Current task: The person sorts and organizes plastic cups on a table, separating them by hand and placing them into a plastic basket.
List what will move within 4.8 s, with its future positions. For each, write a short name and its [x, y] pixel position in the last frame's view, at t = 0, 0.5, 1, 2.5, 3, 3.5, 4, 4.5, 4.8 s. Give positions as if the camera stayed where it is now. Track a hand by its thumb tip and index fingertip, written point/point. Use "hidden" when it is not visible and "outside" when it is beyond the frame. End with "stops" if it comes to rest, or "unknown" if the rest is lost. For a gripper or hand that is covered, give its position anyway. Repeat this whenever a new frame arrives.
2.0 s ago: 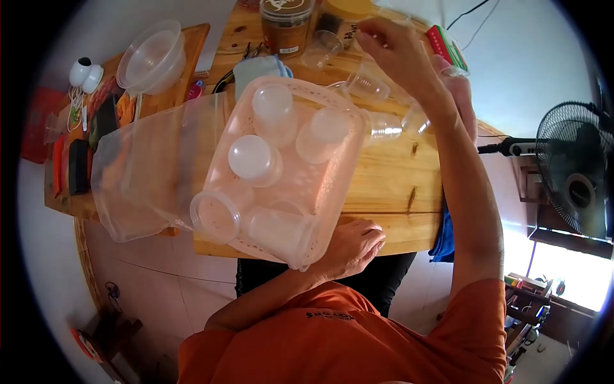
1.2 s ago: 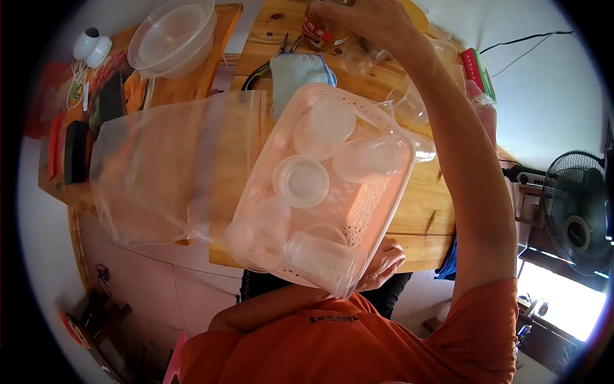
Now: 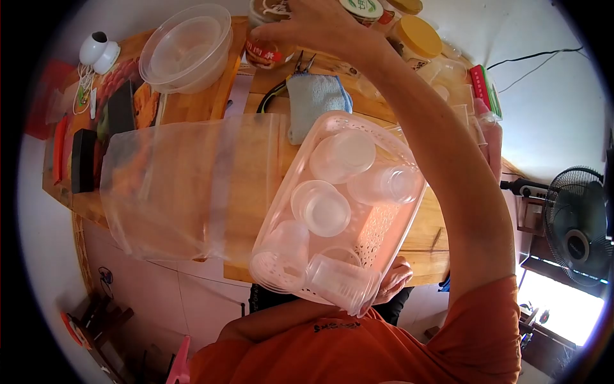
jar with yellow lid and white label: [413, 43] [413, 43] [413, 43] hidden [315, 4] [311, 18] [316, 24] stops
clear plastic cup: [379, 75] [379, 75] [379, 75] [379, 75] [379, 75] [379, 75] [357, 62] [358, 53] [358, 53]
right hand: [259, 31]/outside [248, 56]/[264, 9] [388, 27]/outside outside [292, 3]/outside [309, 23]/outside [358, 81]/[359, 69] [445, 173]/[448, 159] [445, 244]/[448, 231]

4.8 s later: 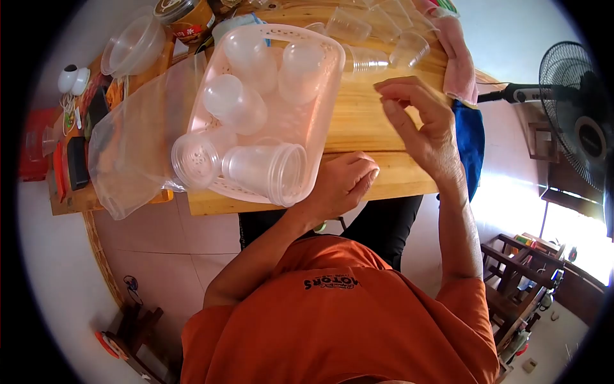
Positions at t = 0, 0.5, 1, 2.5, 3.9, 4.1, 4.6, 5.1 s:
short stack of clear plastic cups: [265, 171] [262, 173] [401, 135] [363, 154] [389, 119] [385, 84] [368, 67] hidden
clear plastic cup: hidden hidden hidden hidden [420, 91] [414, 66] [411, 46] hidden
left hand: [373, 173]/[373, 171] [371, 184]/[370, 168] [386, 196]/[372, 144] [375, 178]/[360, 143] [387, 141]/[380, 127] [390, 120]/[384, 105] [395, 161]/[394, 153] [379, 172]/[377, 170]
right hand: [385, 107]/[384, 91] [292, 161]/[297, 152] [424, 125]/[416, 119] [436, 128]/[432, 124] [439, 92]/[434, 100] [430, 69]/[425, 75] [429, 96]/[428, 87] [337, 132]/[329, 115]

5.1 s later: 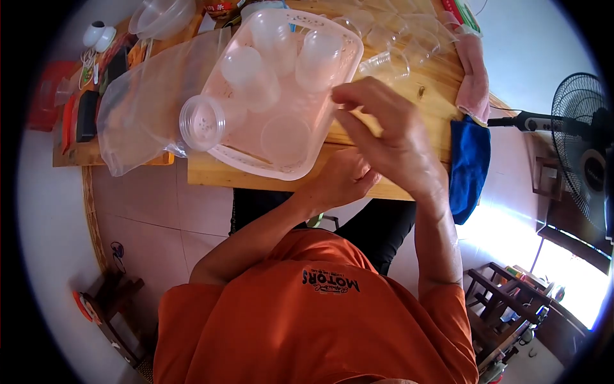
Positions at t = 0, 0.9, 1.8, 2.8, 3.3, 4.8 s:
clear plastic cup: [286, 140] [437, 102] [410, 79] stops
stack of clear plastic cups: [319, 60] [319, 60] [319, 60] [396, 103] [374, 139] [379, 161]
left hand: [380, 168]/[379, 167] [385, 168]/[380, 165] [381, 164]/[379, 164] [386, 170]/[383, 145] [388, 177]/[381, 139] [391, 181]/[385, 133]
right hand: [344, 115]/[339, 97] [459, 102]/[450, 96] [398, 79]/[413, 53] [451, 93]/[430, 70] [400, 166]/[397, 151] [433, 156]/[433, 155]

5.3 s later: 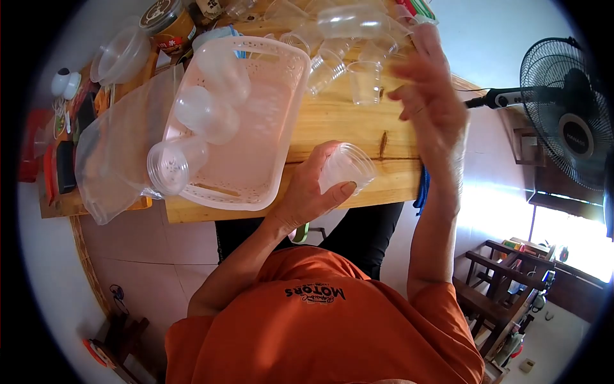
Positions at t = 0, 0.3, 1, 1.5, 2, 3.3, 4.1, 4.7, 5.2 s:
clear plastic cup: hidden hidden hidden [395, 77] [340, 26] hidden hidden hidden hidden
right hand: [409, 87]/[409, 61] [363, 164]/[362, 158] [359, 174]/[362, 169] [414, 94]/[413, 83] [358, 160]/[359, 154] [356, 43]/[364, 26] [363, 115]/[362, 116] [360, 181]/[360, 178] [366, 173]/[368, 168]

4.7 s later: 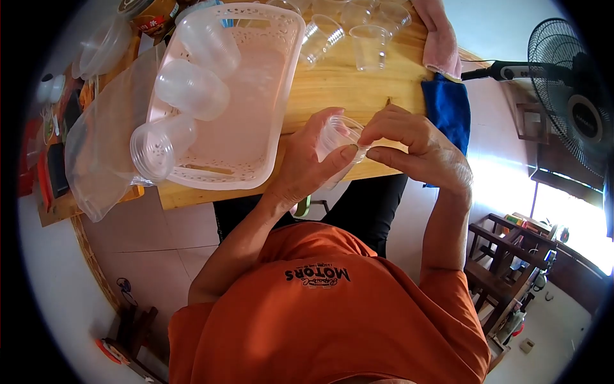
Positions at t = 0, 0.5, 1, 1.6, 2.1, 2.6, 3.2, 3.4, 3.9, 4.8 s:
clear plastic cup: hidden [354, 130] outside hidden hidden hidden hidden hidden hidden hidden
clear plastic cup: hidden hidden hidden hidden [349, 133] outside outside stops
left hand: [355, 149]/[339, 111] [354, 153]/[340, 113] [354, 153]/[339, 115] [356, 153]/[338, 112] [353, 152]/[337, 111] [356, 154]/[339, 113] [356, 156]/[337, 112] [356, 158]/[338, 113] [360, 162]/[339, 112] [354, 163]/[347, 112]
right hand: [366, 151]/[365, 147] [373, 141]/[374, 135] outside [363, 152]/[362, 147] [364, 140]/[368, 138] outside [359, 165]/[351, 152] [356, 166]/[351, 155] [355, 163]/[353, 155] [357, 161]/[357, 154]

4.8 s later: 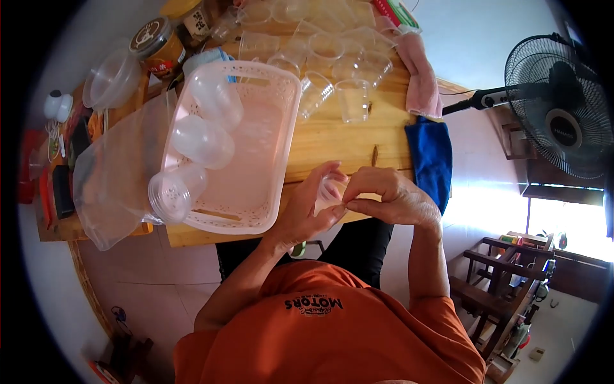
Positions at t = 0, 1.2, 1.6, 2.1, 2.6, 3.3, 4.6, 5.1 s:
stack of clear plastic cups: [202, 142] [202, 142] [202, 142] [202, 142] [202, 142] [202, 142] [202, 142] [217, 148]
left hand: [345, 209]/[337, 164] [349, 207]/[331, 159] [348, 206]/[330, 158] [350, 208]/[336, 164] [351, 207]/[333, 159] [351, 211]/[329, 155] [341, 198]/[340, 178] [339, 194]/[338, 177]
right hand: [348, 207]/[347, 201] [364, 114]/[358, 102] [340, 200]/[343, 193] [399, 94]/[400, 89] [350, 149]/[350, 146] [340, 202]/[341, 198] [236, 136]/[217, 99] [223, 160]/[203, 128]

